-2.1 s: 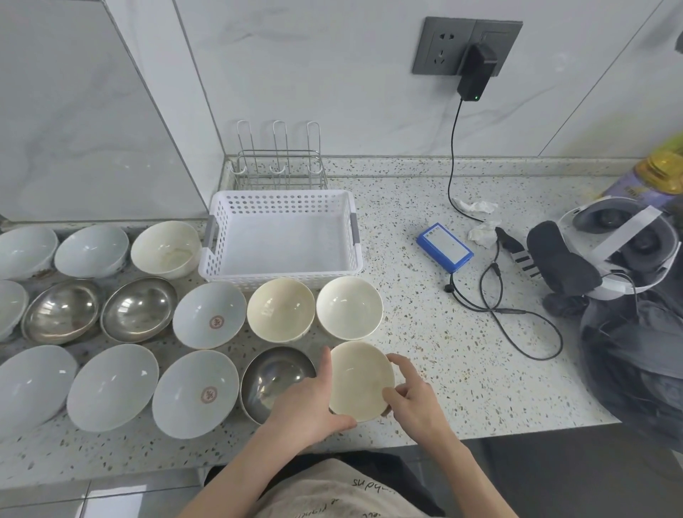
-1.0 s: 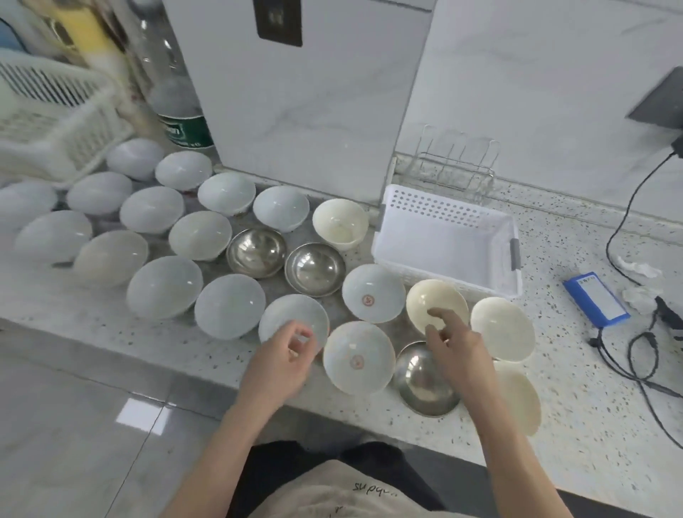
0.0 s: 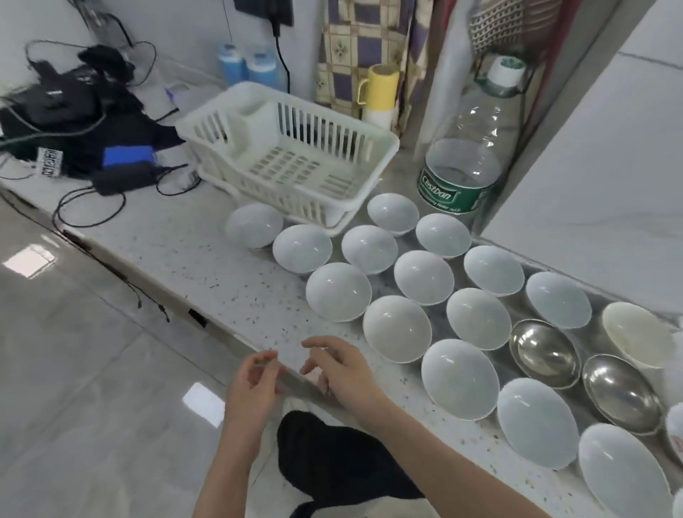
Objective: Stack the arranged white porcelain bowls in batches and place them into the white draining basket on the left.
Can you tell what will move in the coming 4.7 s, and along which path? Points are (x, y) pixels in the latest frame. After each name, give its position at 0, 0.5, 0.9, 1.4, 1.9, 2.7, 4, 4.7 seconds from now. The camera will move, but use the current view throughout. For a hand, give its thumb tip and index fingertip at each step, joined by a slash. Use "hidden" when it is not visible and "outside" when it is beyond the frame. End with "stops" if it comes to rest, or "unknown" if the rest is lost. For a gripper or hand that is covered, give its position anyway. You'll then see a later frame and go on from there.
white porcelain bowl: (254, 225) (254, 225) (254, 225) (252, 229) (219, 207) (248, 78) (272, 96) (283, 132)
white porcelain bowl: (302, 248) (302, 248) (302, 248) (291, 242) (260, 179) (261, 103) (217, 79) (217, 79)
left hand: (275, 359)/(279, 352) (232, 250)/(222, 248) (244, 240)/(245, 242) (233, 244)/(240, 235) (195, 212)/(211, 199) (224, 92)/(238, 91) (250, 105)/(257, 102) (260, 123)/(268, 107)
right hand: (313, 352)/(301, 345) (270, 263)/(266, 270) (282, 263)/(279, 267) (276, 267)/(285, 268) (265, 235)/(262, 234) (295, 150)/(290, 154) (299, 148)/(293, 155) (294, 149)/(282, 148)

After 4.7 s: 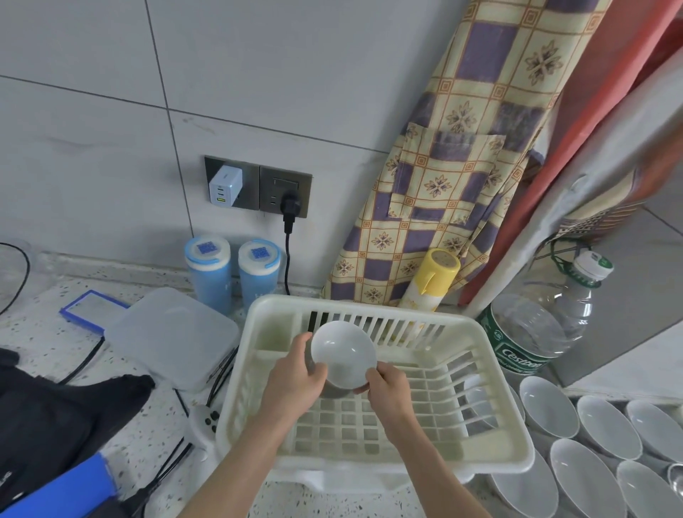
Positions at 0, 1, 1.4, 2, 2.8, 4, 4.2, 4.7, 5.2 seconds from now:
white porcelain bowl: (343, 354) (334, 364) stops
left hand: (320, 360)/(312, 328) (322, 371)/(305, 350) (339, 389)/(302, 338) (333, 382)/(301, 334) (330, 370)/(308, 335) outside outside outside outside
right hand: (372, 377)/(358, 381) (360, 381)/(351, 372) (357, 379)/(350, 380) (348, 386)/(340, 384) (354, 374)/(347, 379) outside outside outside outside

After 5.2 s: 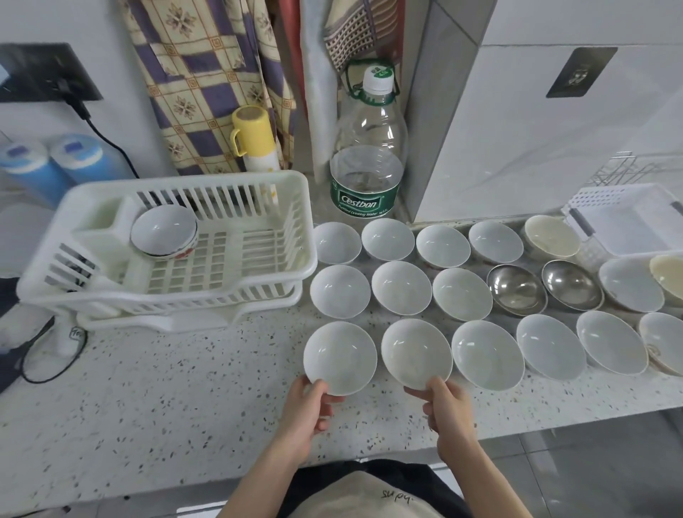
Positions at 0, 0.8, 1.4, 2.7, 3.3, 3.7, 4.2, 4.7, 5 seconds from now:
white porcelain bowl: (340, 358) (163, 290) (59, 199) (107, 207) (125, 213) (147, 213) (159, 217) stops
white porcelain bowl: (416, 354) (291, 246) (174, 199) (178, 230) (181, 233) (151, 245) hidden hidden hidden
left hand: (324, 391)/(328, 375) (130, 326)/(150, 320) (43, 233)/(60, 227) (82, 233)/(90, 221) (98, 239)/(110, 231) (115, 232)/(129, 229) (128, 227)/(120, 208) (131, 238)/(132, 213) (137, 238)/(129, 212)
right hand: (430, 387)/(419, 382) (302, 287)/(299, 289) (191, 222)/(179, 220) (183, 237)/(188, 227) (183, 225)/(204, 219) (176, 220)/(174, 215) (186, 224)/(186, 227) (187, 226)/(195, 218) (185, 225)/(186, 233)

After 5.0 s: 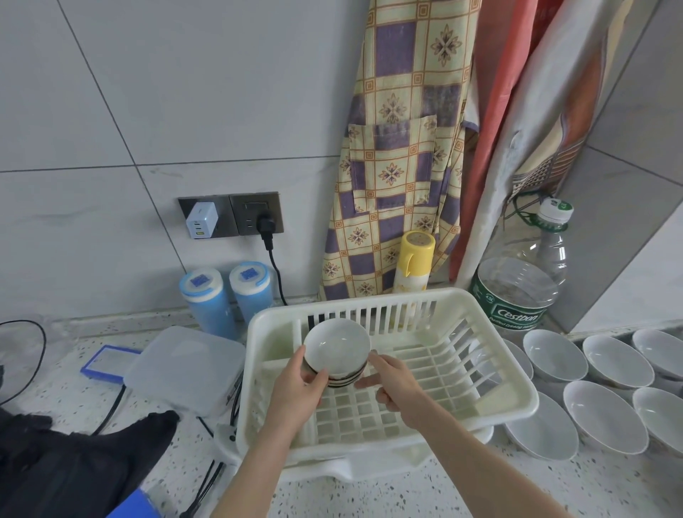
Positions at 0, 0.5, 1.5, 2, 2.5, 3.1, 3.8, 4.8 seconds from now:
white porcelain bowl: (545, 429) (545, 429) (545, 429) (534, 423) (565, 480) (456, 430) (353, 361) (384, 354)
white porcelain bowl: (605, 417) (605, 417) (605, 417) (608, 416) (611, 424) (540, 337) (404, 343) (416, 344)
left hand: (325, 368)/(307, 338) (322, 366)/(306, 339) (547, 462)/(540, 466) (537, 455)/(524, 447) (541, 513)/(539, 495) (428, 472)/(436, 448) (352, 398)/(347, 381) (374, 386)/(374, 376)
right hand: (370, 352)/(364, 358) (371, 362)/(364, 363) (613, 453)/(609, 458) (625, 445)/(611, 443) (631, 466)/(623, 462) (563, 382)/(556, 384) (434, 363)/(422, 363) (440, 339)/(428, 349)

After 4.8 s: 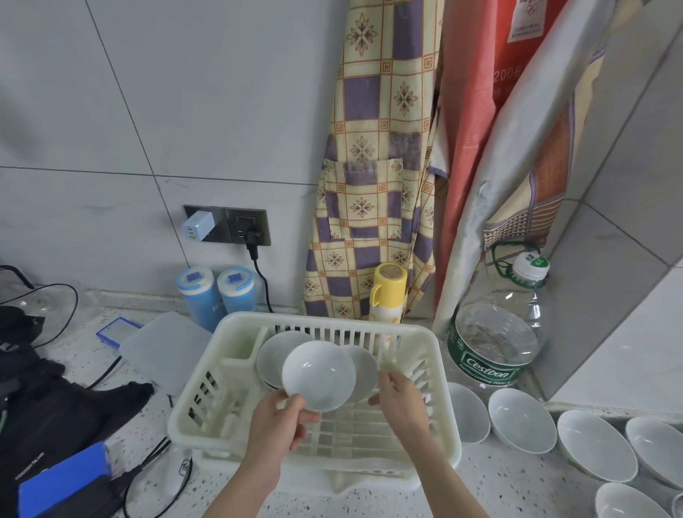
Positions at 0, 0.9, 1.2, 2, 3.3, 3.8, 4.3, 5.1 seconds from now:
white porcelain bowl: (319, 375) (353, 363) (351, 369) stops
white porcelain bowl: (362, 373) (355, 392) hidden hidden hidden hidden hidden hidden
white porcelain bowl: (468, 413) (468, 413) (468, 413) (468, 413) (462, 413) (470, 429) (524, 513) (305, 386)
white porcelain bowl: (522, 420) (522, 420) (522, 420) (522, 420) (522, 420) (537, 428) (598, 432) (413, 348)
left hand: (300, 403)/(304, 393) (337, 379)/(335, 391) (340, 386)/(338, 388) (337, 391)/(341, 389) (460, 434)/(463, 434) (468, 464)/(471, 456) outside (281, 416)/(289, 402)
right hand: (383, 373)/(372, 381) (377, 372)/(379, 362) (374, 375)/(377, 367) (394, 386)/(388, 368) (528, 447)/(520, 451) (542, 465)/(530, 460) (595, 474)/(585, 472) (429, 380)/(423, 378)

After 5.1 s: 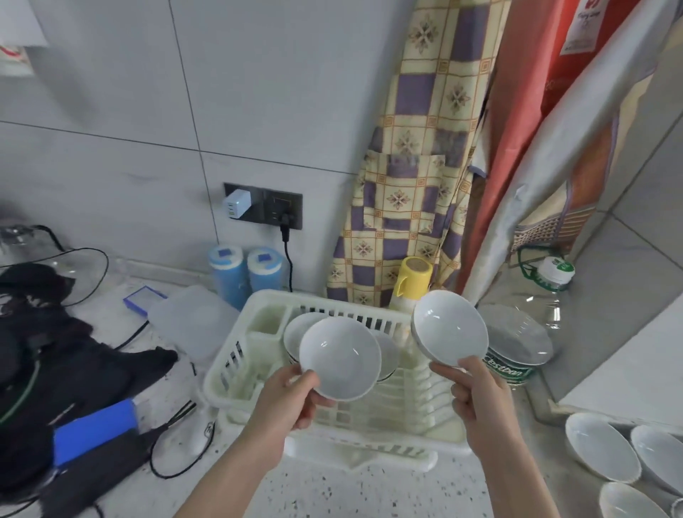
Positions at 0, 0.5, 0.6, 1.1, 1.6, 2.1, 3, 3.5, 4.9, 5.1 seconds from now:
white porcelain bowl: (340, 358) (307, 315) (312, 310) (311, 307) (313, 307) (327, 316) (380, 335) (375, 341) stops
white porcelain bowl: (450, 329) (381, 324) (375, 324) (360, 328) (358, 332) (364, 339) (364, 339) hidden hidden hidden
left hand: (315, 384)/(322, 373) (289, 338)/(297, 335) (296, 330)/(301, 332) (299, 329)/(304, 325) (301, 328)/(306, 324) (310, 333)/(316, 332) (359, 345)/(346, 316) (355, 373)/(348, 339) (358, 409)/(370, 396) (383, 451)/(398, 447)
right hand: (456, 364)/(450, 362) (404, 354)/(393, 356) (401, 356)/(389, 359) (393, 359)/(383, 351) (392, 363)/(389, 346) (395, 352)/(401, 342) (399, 359)/(398, 344) (398, 360)/(393, 350) (433, 372)/(433, 356) (464, 435)/(458, 414)

